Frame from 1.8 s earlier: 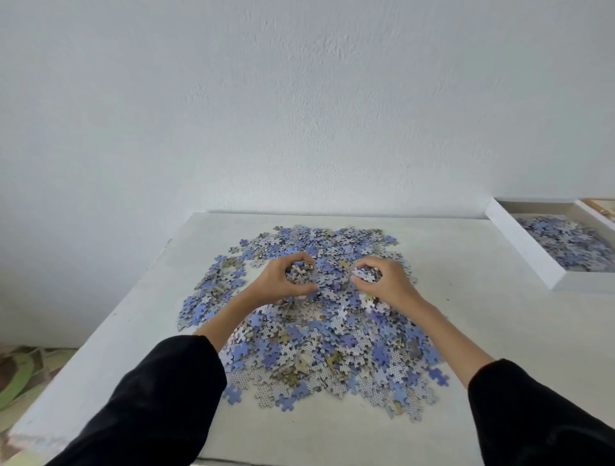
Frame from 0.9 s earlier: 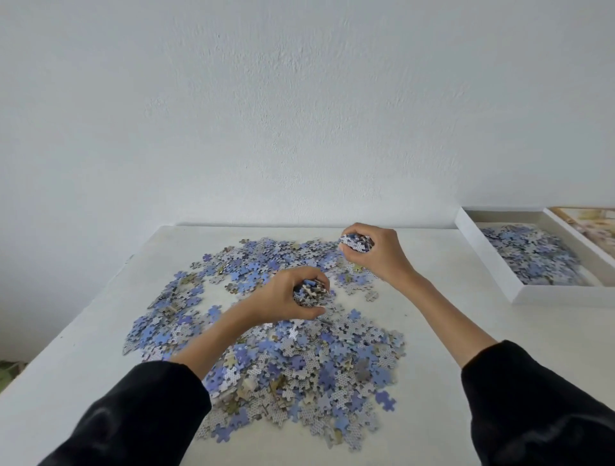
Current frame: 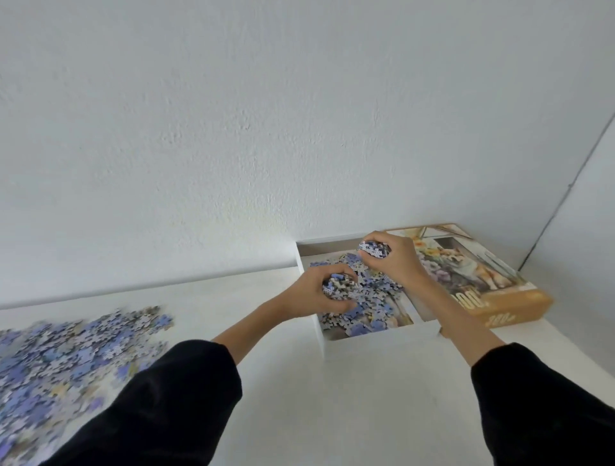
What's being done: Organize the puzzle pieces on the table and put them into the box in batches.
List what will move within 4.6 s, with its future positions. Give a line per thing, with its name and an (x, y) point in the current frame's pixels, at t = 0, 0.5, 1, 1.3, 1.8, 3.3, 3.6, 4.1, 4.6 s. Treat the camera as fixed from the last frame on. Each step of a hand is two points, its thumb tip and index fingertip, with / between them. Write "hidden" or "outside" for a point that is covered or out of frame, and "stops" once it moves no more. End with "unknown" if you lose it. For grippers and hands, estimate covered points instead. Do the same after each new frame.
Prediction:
pile of loose puzzle pieces: (62, 370) (62, 370) (62, 370) (62, 370) (62, 370) (62, 370) (102, 424) (86, 424) (63, 441)
left hand: (357, 305)/(359, 286) (359, 295)/(355, 279) (356, 296)/(356, 275) (335, 291)/(353, 267) (344, 279)/(354, 273) outside outside outside outside
right hand: (358, 254)/(359, 248) (350, 254)/(347, 250) (361, 261)/(352, 257) (356, 262)/(353, 256) (356, 257)/(350, 254) outside/(28, 429) outside/(75, 443) outside outside/(10, 455)

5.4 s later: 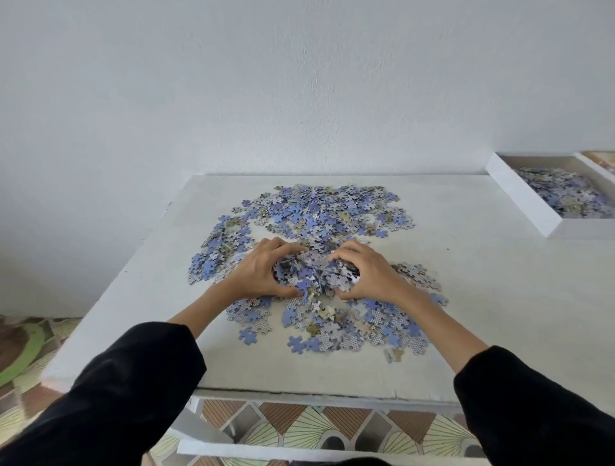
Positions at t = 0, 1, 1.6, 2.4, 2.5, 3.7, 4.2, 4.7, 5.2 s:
pile of loose puzzle pieces: (315, 261) (255, 245) stops
handful of puzzle pieces: (289, 270) (292, 233) (320, 237) (492, 193) (521, 190) hidden hidden hidden hidden
handful of puzzle pieces: (343, 274) (352, 212) (377, 207) (525, 158) (552, 148) hidden hidden hidden hidden
left hand: (306, 289)/(306, 248) (308, 242)/(307, 240) (337, 242)/(344, 241) (501, 201)/(514, 200) (527, 197)/(543, 197) (595, 199)/(584, 193) (580, 203)/(573, 188) (573, 198)/(560, 188) (564, 182)/(561, 182)
right hand: (336, 291)/(328, 260) (334, 222)/(344, 196) (362, 215)/(369, 191) (509, 168)/(511, 162) (534, 159)/(536, 153) (566, 169)/(558, 169) (571, 167)/(559, 159) (570, 168)/(555, 167) (576, 167)/(563, 163)

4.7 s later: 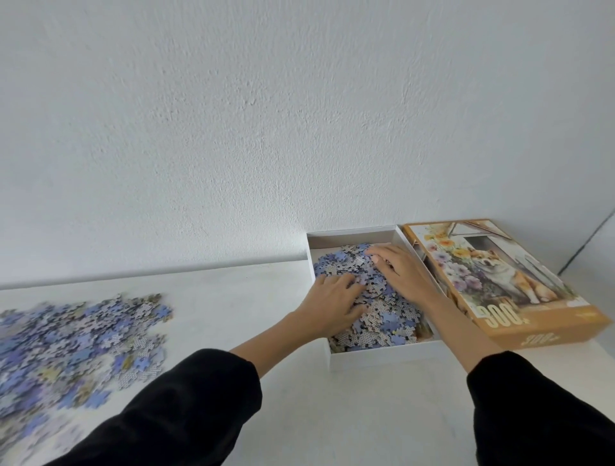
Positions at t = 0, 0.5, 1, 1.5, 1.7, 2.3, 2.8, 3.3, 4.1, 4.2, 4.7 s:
pile of loose puzzle pieces: (69, 360) (69, 360) (69, 360) (69, 360) (69, 360) (69, 360) (69, 360) (94, 416) (81, 425) (75, 427) (27, 452)
single gray puzzle piece: (314, 328) (314, 328) (314, 328) (278, 348) (262, 356) (211, 384) (114, 444) outside hidden hidden hidden
left hand: (369, 302)/(365, 283) (352, 286)/(358, 280) (267, 288)/(282, 291) (91, 380)/(110, 370) (77, 404)/(101, 381) (69, 416)/(100, 381) (68, 417)/(100, 380) outside outside outside outside
right hand: (374, 256)/(365, 252) (379, 255)/(369, 249) (323, 268)/(310, 254) (273, 348)/(276, 317) (277, 347)/(290, 320) (225, 393)/(223, 361) outside/(133, 415) outside outside outside outside

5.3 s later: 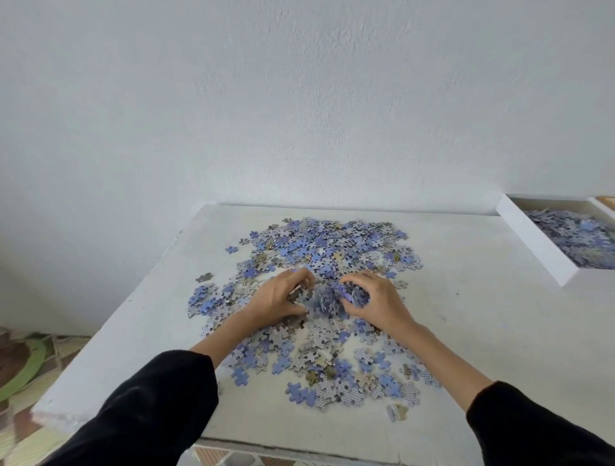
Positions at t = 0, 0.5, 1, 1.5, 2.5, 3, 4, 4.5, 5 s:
handful of puzzle pieces: (301, 293) (307, 273) (357, 257) (508, 238) (595, 243) hidden hidden hidden hidden
handful of puzzle pieces: (355, 294) (359, 268) (413, 233) (548, 205) (595, 212) hidden hidden hidden hidden
left hand: (311, 304)/(310, 288) (326, 279)/(326, 277) (377, 264)/(378, 263) (527, 247)/(527, 247) outside/(608, 246) (596, 253)/(601, 236) (554, 224)/(558, 211) (570, 220)/(559, 218) (586, 249)/(562, 224)
right hand: (341, 302)/(339, 280) (343, 277)/(342, 256) (396, 241)/(396, 227) (529, 213)/(531, 201) (579, 214)/(578, 204) (585, 217)/(574, 208) (590, 212)/(577, 212) (588, 213)/(580, 218) (592, 226)/(584, 223)

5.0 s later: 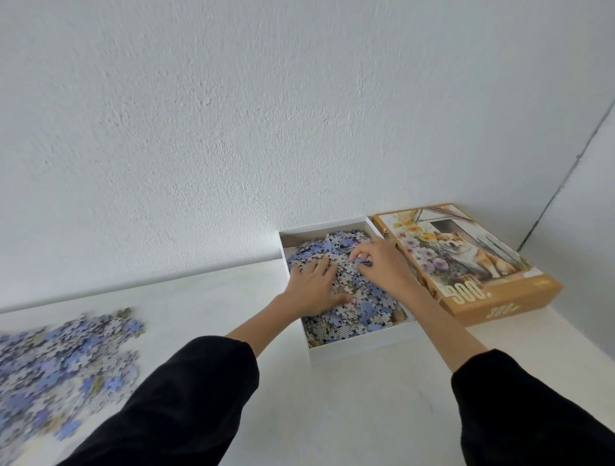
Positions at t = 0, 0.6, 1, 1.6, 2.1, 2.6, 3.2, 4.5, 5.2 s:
pile of loose puzzle pieces: (53, 375) (53, 375) (53, 375) (53, 375) (53, 375) outside outside outside outside
left hand: (350, 293)/(335, 259) (289, 264)/(307, 248) (176, 310)/(193, 289) outside outside outside outside outside outside
right hand: (356, 261)/(348, 258) (328, 263)/(321, 256) (235, 304)/(225, 288) outside outside outside outside outside outside

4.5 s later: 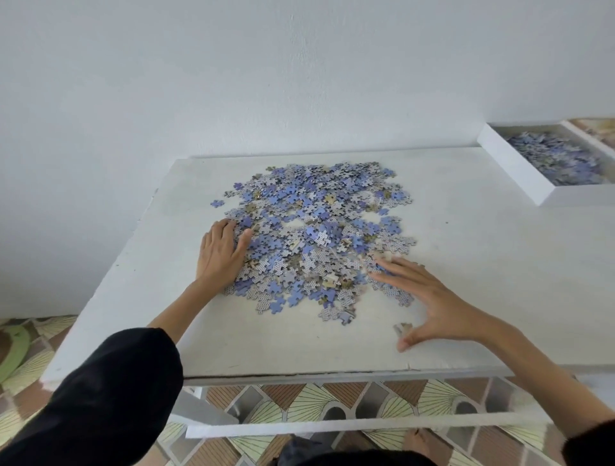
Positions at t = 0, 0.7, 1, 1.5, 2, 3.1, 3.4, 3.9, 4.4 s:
pile of loose puzzle pieces: (315, 238) (309, 243) (304, 250) (305, 258) (317, 253) (320, 245) stops
handful of puzzle pieces: hidden hidden hidden hidden hidden hidden hidden (344, 204) (350, 190)
left hand: (248, 230)/(234, 221) (244, 214)/(233, 204) (234, 199)/(221, 198) (234, 190)/(221, 184) (263, 169)/(262, 165) (301, 237)/(303, 184) (306, 234)/(299, 178) (308, 234)/(310, 198) (316, 220)/(307, 218)
right hand: (393, 346)/(370, 271) (377, 250)/(370, 229) (383, 211)/(379, 195) (390, 165)/(390, 158) (374, 161)/(362, 159) (341, 230)/(325, 177) (340, 231)/(318, 180) (337, 224)/(325, 200) (338, 203)/(332, 190)

